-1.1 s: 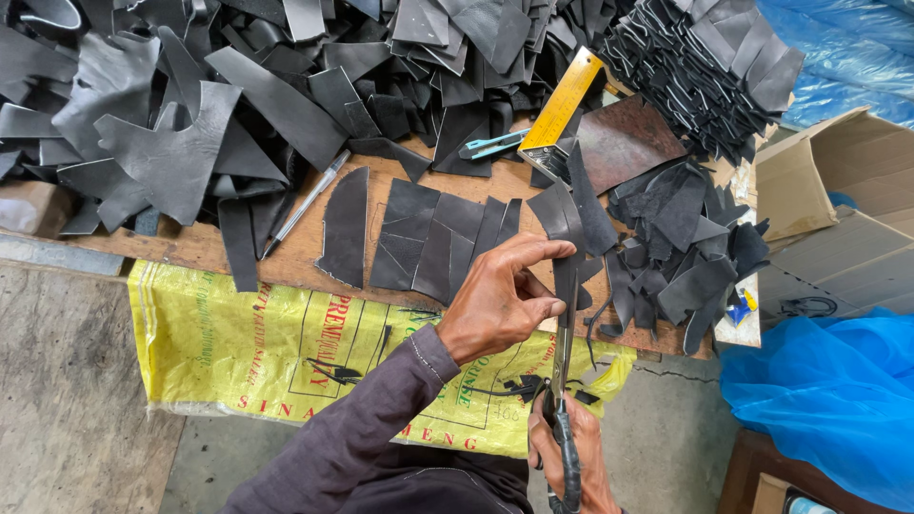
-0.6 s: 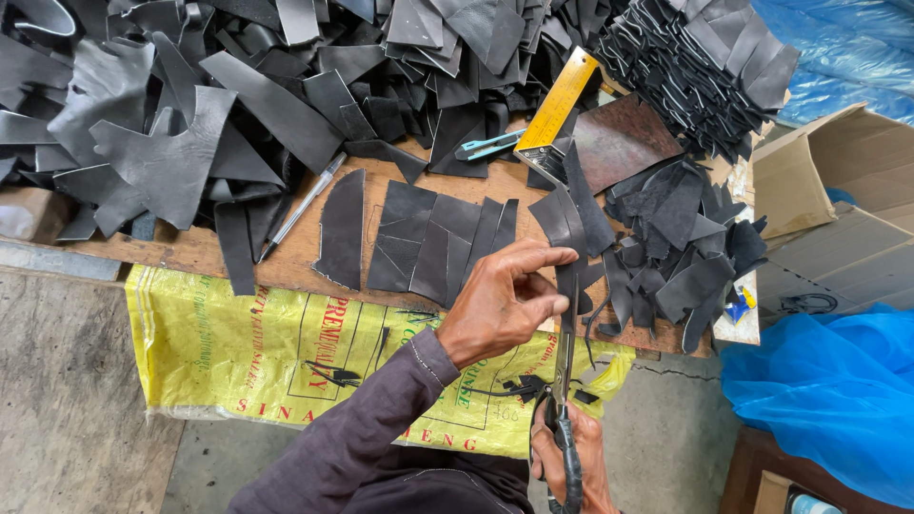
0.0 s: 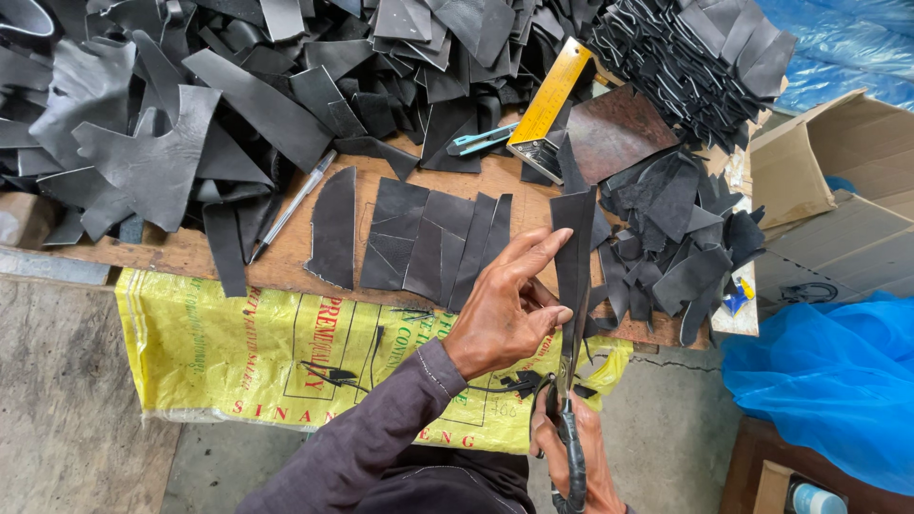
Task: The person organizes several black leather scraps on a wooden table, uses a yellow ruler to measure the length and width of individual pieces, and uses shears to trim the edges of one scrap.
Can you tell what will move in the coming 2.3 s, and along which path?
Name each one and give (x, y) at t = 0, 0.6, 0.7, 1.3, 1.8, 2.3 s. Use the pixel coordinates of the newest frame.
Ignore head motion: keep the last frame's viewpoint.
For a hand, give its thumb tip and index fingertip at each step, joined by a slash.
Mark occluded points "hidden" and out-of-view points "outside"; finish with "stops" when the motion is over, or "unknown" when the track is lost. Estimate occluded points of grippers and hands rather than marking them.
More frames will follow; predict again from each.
black-handled shears: (561, 400) (563, 404) (563, 405) (583, 389) (588, 368) (593, 353)
tapered black leather scrap: (574, 253) (572, 262) (576, 262) (601, 267) (617, 250) (622, 247)
left hand: (560, 317)/(568, 229) (567, 293)/(576, 238) (567, 291)/(577, 239) (591, 283)/(598, 235) (608, 269)/(615, 227) (614, 262)/(622, 224)
right hand: (538, 419)/(537, 417) (542, 426)/(548, 433) (539, 420)/(544, 430) (561, 404)/(558, 403) (564, 389)/(562, 393) (568, 357)/(568, 369)

